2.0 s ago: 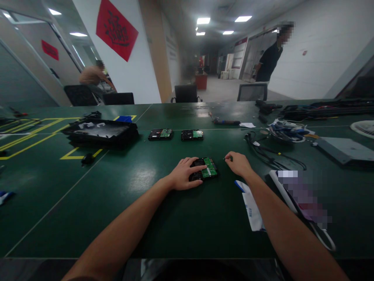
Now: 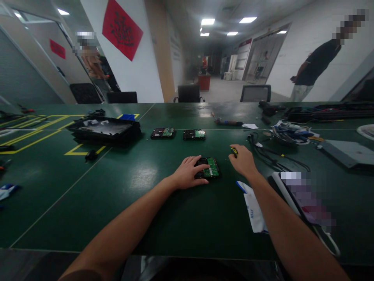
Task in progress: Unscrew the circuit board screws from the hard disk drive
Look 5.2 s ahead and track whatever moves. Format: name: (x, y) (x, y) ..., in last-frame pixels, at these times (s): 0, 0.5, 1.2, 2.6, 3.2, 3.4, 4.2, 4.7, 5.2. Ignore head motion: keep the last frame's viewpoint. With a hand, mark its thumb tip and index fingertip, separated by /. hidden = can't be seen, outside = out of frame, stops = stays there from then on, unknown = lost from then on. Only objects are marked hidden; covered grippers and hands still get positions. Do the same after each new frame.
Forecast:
black and yellow screwdriver: (234, 151) (226, 148) (219, 150) (216, 150) (211, 150) (209, 149) (211, 149) (215, 151) (215, 150)
right hand: (233, 153)/(230, 145) (223, 150)/(223, 140) (215, 155)/(223, 137) (213, 155)/(218, 138) (210, 155)/(211, 137) (209, 155)/(208, 137) (210, 155)/(210, 137) (210, 155)/(211, 137) (212, 155)/(216, 136)

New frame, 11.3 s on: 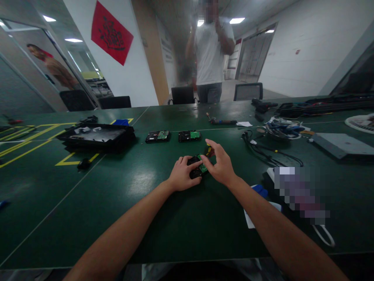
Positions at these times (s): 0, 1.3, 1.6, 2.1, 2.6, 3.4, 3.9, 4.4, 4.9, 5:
black and yellow screwdriver: (208, 151) (207, 151) (210, 153) (206, 152) (208, 151) (209, 150) (207, 150) (226, 142) (229, 156) (227, 157)
right hand: (204, 157)/(206, 139) (205, 157)/(208, 139) (205, 157)/(206, 141) (205, 157)/(206, 140) (206, 157)/(208, 139) (205, 157)/(208, 139) (205, 157)/(209, 139) (219, 148)/(232, 130) (228, 158)/(227, 156) (226, 159)/(225, 157)

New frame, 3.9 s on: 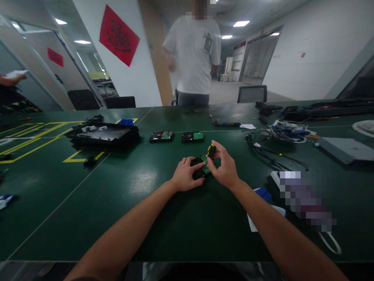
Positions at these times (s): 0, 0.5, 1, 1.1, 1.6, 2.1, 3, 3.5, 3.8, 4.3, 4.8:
hard disk drive with green circuit board: (201, 168) (204, 167) (205, 169) (205, 168) (206, 168) stops
black and yellow screwdriver: (211, 151) (230, 144) (232, 158) (230, 159) (225, 161) (223, 166) (235, 149) (226, 150) (227, 149) (223, 150) (223, 148)
right hand: (209, 159)/(213, 140) (223, 150)/(236, 133) (231, 160)/(230, 158) (229, 161)/(228, 159) (221, 161)/(221, 161) (219, 167)/(217, 169) (230, 150)/(232, 138) (221, 154)/(228, 136) (222, 154)/(228, 137) (219, 156)/(222, 138) (220, 153)/(224, 136)

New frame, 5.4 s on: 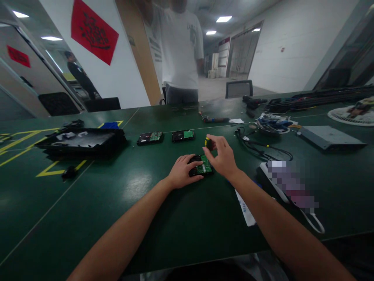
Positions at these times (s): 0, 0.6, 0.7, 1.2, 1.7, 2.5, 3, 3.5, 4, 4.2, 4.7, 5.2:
right hand: (206, 147)/(206, 134) (212, 148)/(213, 133) (211, 148)/(212, 135) (211, 147)/(214, 133) (212, 148)/(213, 134) (211, 147)/(214, 134) (216, 145)/(213, 137) (219, 143)/(215, 135) (214, 146)/(216, 135) (215, 146)/(216, 135) (215, 146)/(216, 133) (212, 147)/(213, 135)

